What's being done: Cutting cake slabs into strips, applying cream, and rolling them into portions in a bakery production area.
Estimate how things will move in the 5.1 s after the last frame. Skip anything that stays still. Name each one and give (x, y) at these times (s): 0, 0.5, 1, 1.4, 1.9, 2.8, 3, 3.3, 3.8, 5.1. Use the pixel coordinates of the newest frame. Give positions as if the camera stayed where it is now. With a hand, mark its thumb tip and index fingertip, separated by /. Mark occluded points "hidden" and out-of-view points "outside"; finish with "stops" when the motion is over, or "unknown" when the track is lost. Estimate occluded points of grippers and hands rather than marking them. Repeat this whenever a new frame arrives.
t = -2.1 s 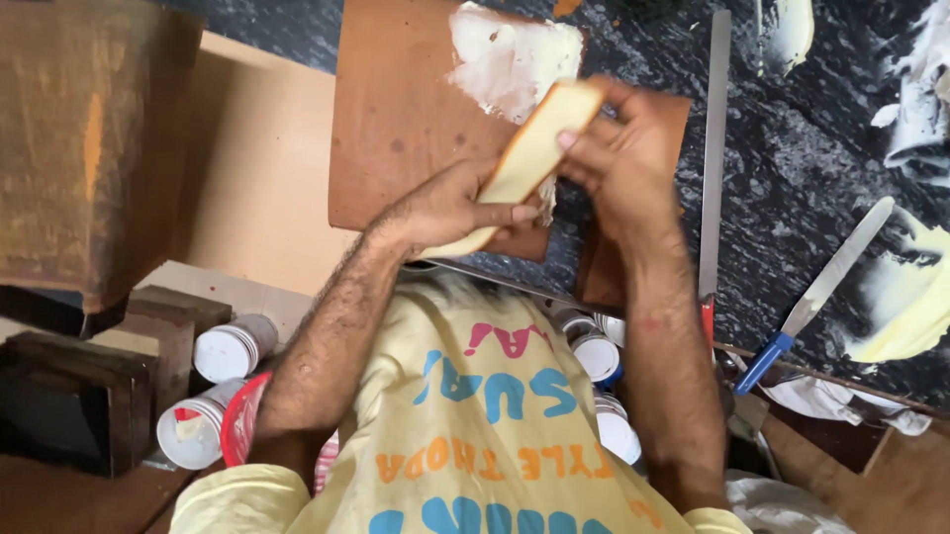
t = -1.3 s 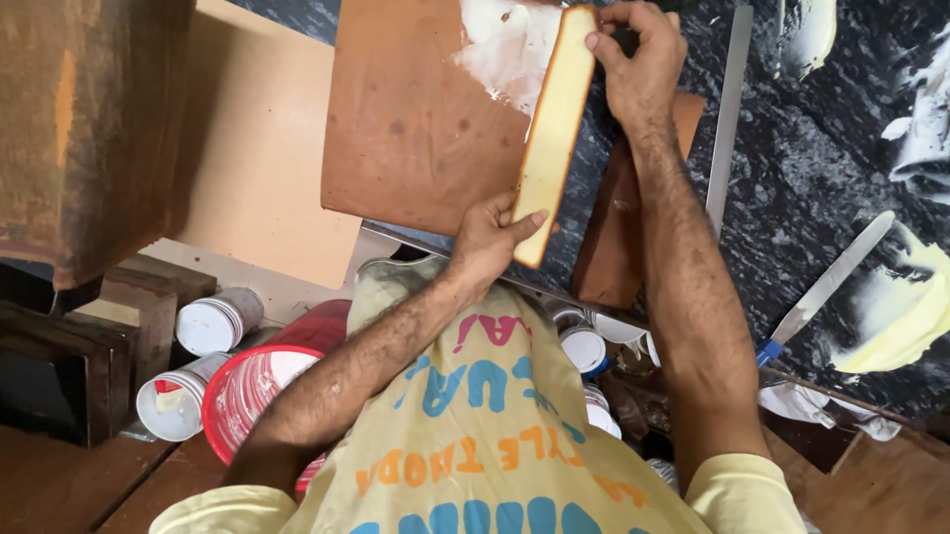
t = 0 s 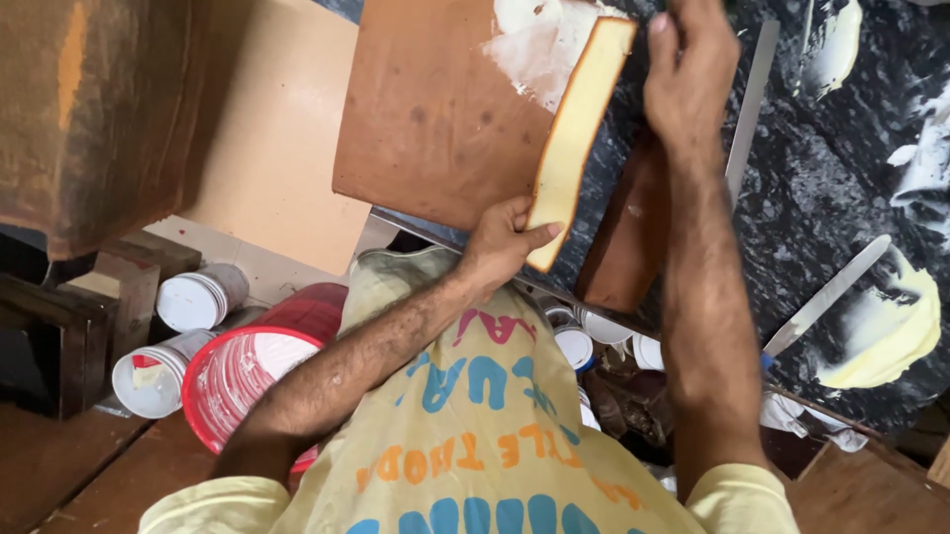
long sponge cake strip: (574, 136) (570, 151) (575, 142) (594, 114) (580, 117) (551, 53) (551, 53) (551, 53) (551, 53) (548, 91)
short sponge cake piece: hidden hidden hidden (488, 230) (458, 198) (555, 22) (561, 33) (563, 30) (547, 21) (560, 10)
left hand: (557, 227)/(560, 215) (558, 225)/(559, 219) (564, 191)/(565, 200) (501, 215)/(515, 208) (461, 179)/(478, 161) outside (515, 7)/outside (554, 89)/outside (557, 123)/(568, 2) (539, 109)/outside
right hand: (651, 23)/outside (549, 173)/(599, 59) (540, 183)/(591, 74) (542, 174)/(599, 72) (531, 108)/(611, 33) (581, 1)/outside (578, 9)/outside (582, 8)/outside outside (558, 45)/(566, 24)

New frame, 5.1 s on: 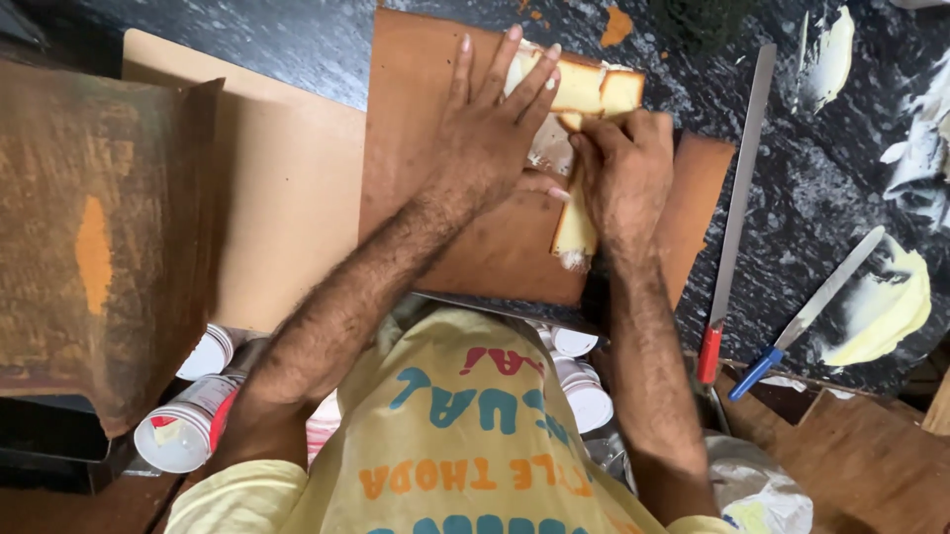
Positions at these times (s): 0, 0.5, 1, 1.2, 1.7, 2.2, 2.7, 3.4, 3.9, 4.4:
long sponge cake strip: (576, 200) (576, 201) (591, 177) stops
gold cake board with tan back: (275, 193) (275, 193) (275, 193) (275, 193) (275, 193) (275, 193) (255, 213) (281, 252) outside (487, 407)
left hand: (561, 203)/(553, 71) (554, 214)/(562, 76) (563, 218)/(593, 81) (575, 223)/(595, 90) (580, 243)/(580, 125) (533, 240)/(478, 146) (265, 321)/(224, 338) (327, 358)/(319, 343) outside outside
right hand: (575, 139)/(582, 120) (588, 134)/(596, 129) (630, 164)/(620, 99) (619, 170)/(612, 87) (659, 224)/(651, 148) (659, 291)/(663, 237) (636, 276)/(718, 234) (599, 304)/(619, 268) outside/(553, 463) outside/(666, 507)

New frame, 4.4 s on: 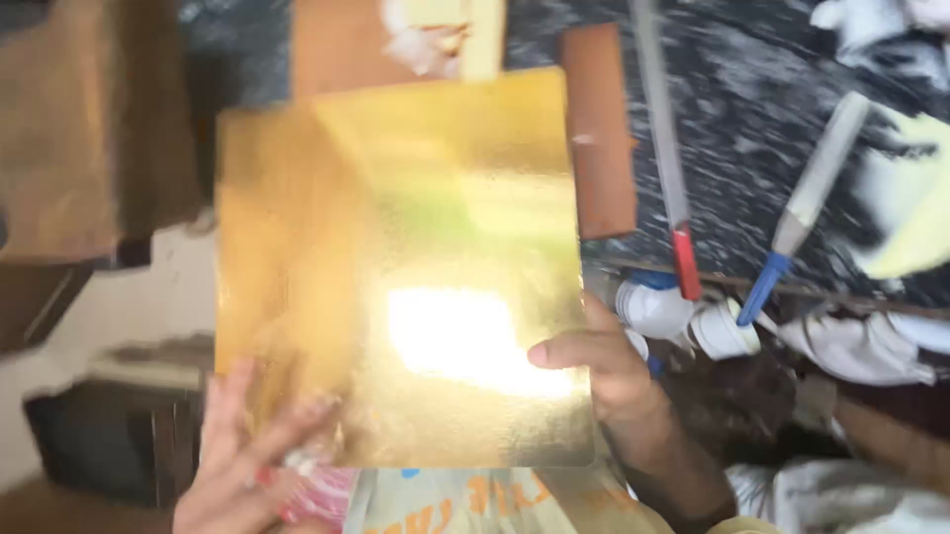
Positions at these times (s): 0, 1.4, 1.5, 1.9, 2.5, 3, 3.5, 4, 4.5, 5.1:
long sponge cake strip: (484, 37) (484, 37) (484, 37) (484, 37) (484, 37) (484, 37) (484, 37) (484, 37) (484, 37) outside
short sponge cake piece: (433, 12) (433, 12) (433, 12) (433, 12) (433, 12) (433, 12) (433, 12) (433, 12) (433, 12) outside
square brown cake slab: (378, 37) (378, 37) (378, 37) (378, 37) (378, 37) (378, 37) (378, 37) (378, 37) (378, 37) (476, 73)
gold cake board with tan back: (404, 274) (646, 187) (647, 186) (663, 179) (662, 168) (667, 162) (389, 191) (16, 241) outside (280, 155)
blue-handled palette knife: (803, 208) (897, 278) (865, 261) (705, 208) (651, 224) (665, 245) (815, 195) (783, 215) stops
left hand: (215, 517)/(193, 498) (653, 201)/(641, 173) (648, 196)/(636, 166) (653, 187)/(642, 125) (617, 128)/(642, 119) (647, 131)/(654, 110) (356, 179)/(377, 156) outside outside (156, 136)/(164, 110)
right hand: (547, 357)/(512, 270) (868, 329)/(901, 304) (841, 317)/(866, 294) (715, 280)/(726, 248) (694, 311)/(700, 272) (691, 331)/(697, 290) (784, 266)/(814, 229) (542, 111)/(521, 136) (539, 41)/(482, 81) (491, 30)/(447, 66)

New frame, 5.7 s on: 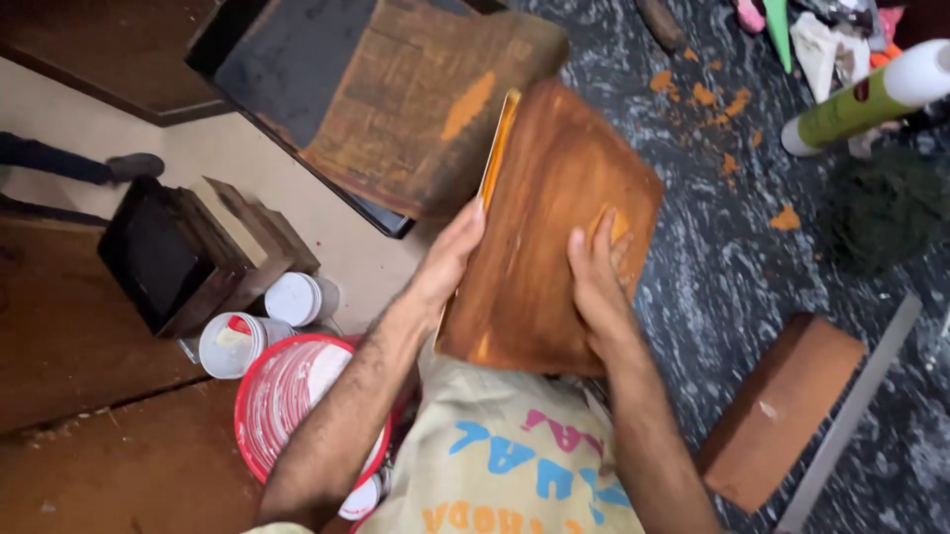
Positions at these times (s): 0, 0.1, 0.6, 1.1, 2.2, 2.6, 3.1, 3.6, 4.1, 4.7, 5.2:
square brown cake slab: (549, 230) (562, 245) (622, 280) (622, 290) (624, 244) (635, 244) stops
gold cake board with tan back: (494, 163) (488, 201) hidden hidden hidden hidden hidden hidden (574, 313) (574, 313) hidden
long brown cake block: (781, 412) (781, 412) (781, 412) (781, 412) (781, 412) (781, 412) (781, 412) (785, 393) (819, 412) (772, 478) (792, 489)
stained brown baking liner: (423, 107) (423, 107) (423, 107) (423, 107) (423, 107) (423, 107) (423, 107) (423, 107) (423, 107) (442, 112) (619, 229)
left hand: (480, 212)/(506, 191) (483, 232)/(512, 214) (552, 270)/(532, 209) (631, 249)/(625, 178) (550, 245)/(518, 214) (545, 253)/(526, 193) (612, 250)/(611, 203) (573, 347)/(602, 277) (476, 208)/(451, 147) (388, 129)/(384, 109) (544, 236)/(600, 189)
right hand: (594, 237)/(623, 224) (641, 264)/(637, 243) (716, 336)/(744, 308) (699, 373)/(730, 362) (718, 312)/(740, 295) (659, 322)/(722, 304) (612, 252)/(667, 241) (732, 369)/(841, 391) (767, 417)/(882, 429) (792, 472)/(838, 458) (787, 525)/(803, 491)

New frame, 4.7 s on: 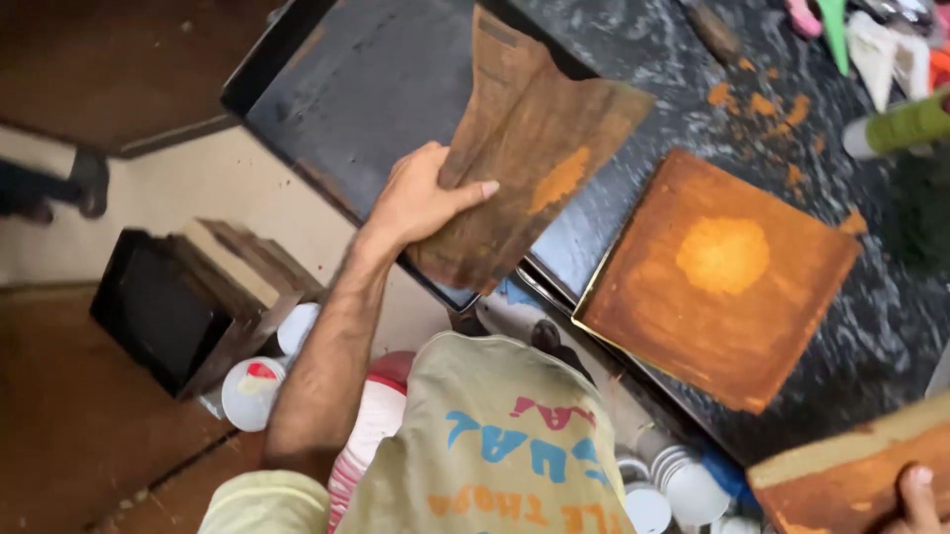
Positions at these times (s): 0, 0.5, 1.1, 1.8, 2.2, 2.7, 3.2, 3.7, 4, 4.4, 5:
long brown cake block: (868, 478) (944, 515) (719, 296) (667, 363) (492, 372) (442, 337) (482, 174) hidden hidden hidden hidden
stained brown baking liner: (520, 156) (820, 312) (666, 281) (688, 372) (470, 389) (413, 347) (471, 179) hidden hidden hidden hidden
left hand: (490, 192)/(475, 167) (771, 341)/(810, 276) (645, 302)/(639, 274) (687, 368)/(645, 322) (433, 393)/(444, 384) (398, 348)/(388, 348) (393, 372)/(402, 367) (372, 372)/(381, 368) (368, 387)/(377, 384) (311, 372)/(324, 363) (243, 337)/(269, 324)
right hand: (902, 477)/(939, 456) outside (753, 315)/(773, 288) (734, 358)/(723, 325) (580, 375)/(573, 350) (403, 354)/(412, 337) (463, 148)/(451, 157) (404, 227)/(391, 198) (435, 171)/(416, 157) (348, 278)/(352, 258) (412, 191)/(395, 189)

